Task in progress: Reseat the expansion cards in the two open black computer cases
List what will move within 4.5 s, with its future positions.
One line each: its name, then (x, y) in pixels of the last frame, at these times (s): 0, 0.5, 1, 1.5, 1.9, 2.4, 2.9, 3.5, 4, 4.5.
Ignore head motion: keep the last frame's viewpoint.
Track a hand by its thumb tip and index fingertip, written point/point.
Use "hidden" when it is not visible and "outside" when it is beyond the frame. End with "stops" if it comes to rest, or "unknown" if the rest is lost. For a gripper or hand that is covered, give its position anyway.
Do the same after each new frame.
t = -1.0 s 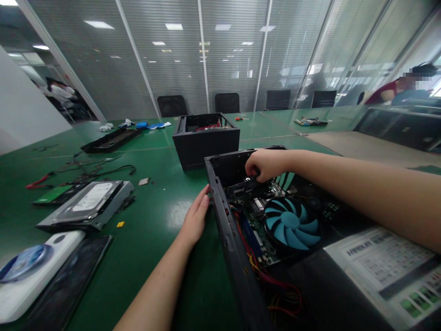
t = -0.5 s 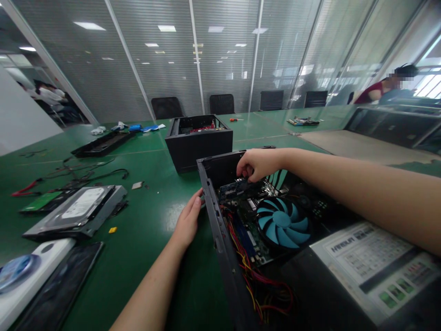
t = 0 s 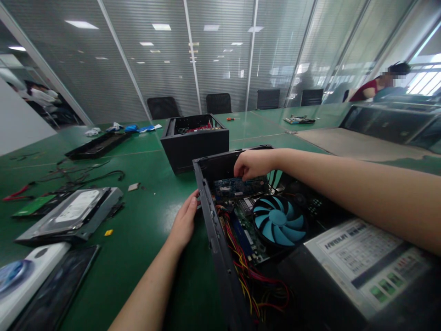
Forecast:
dark blue expansion card: (236, 188) (236, 188) (235, 188) (235, 189) (236, 189) (232, 188) (230, 176) stops
right hand: (246, 180)/(238, 179) (246, 182)/(238, 180) (246, 183)/(237, 182) (245, 181)/(239, 183) (245, 185)/(241, 184) (244, 183)/(236, 182) (239, 170)/(231, 169) (242, 170)/(237, 169) stops

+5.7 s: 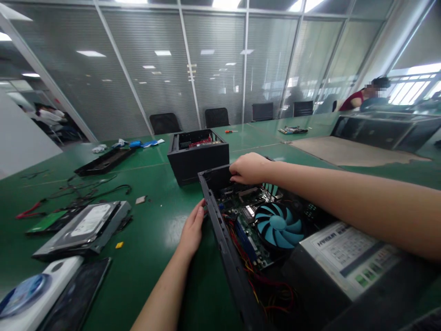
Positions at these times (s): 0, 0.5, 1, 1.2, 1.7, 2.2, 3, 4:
black computer case with blue fan: (296, 244) (285, 239) (285, 219) (285, 207) (292, 169) (288, 159) (283, 155) (283, 155)
black computer case with red card: (198, 154) (198, 154) (198, 154) (198, 154) (198, 154) (198, 154) (198, 158) (203, 167)
left hand: (203, 207)/(206, 200) (201, 209)/(205, 201) (201, 208)/(203, 201) (201, 209)/(203, 201) (202, 210)/(207, 204) (203, 210)/(208, 204) (204, 211)/(212, 213) (161, 211)/(164, 206)

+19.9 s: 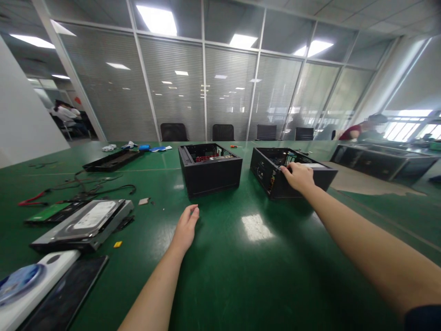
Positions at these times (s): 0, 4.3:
black computer case with blue fan: (291, 173) (294, 273)
left hand: (196, 210)/(199, 207) (197, 209)/(207, 215)
right hand: (282, 169)/(288, 170) (247, 209)/(245, 202)

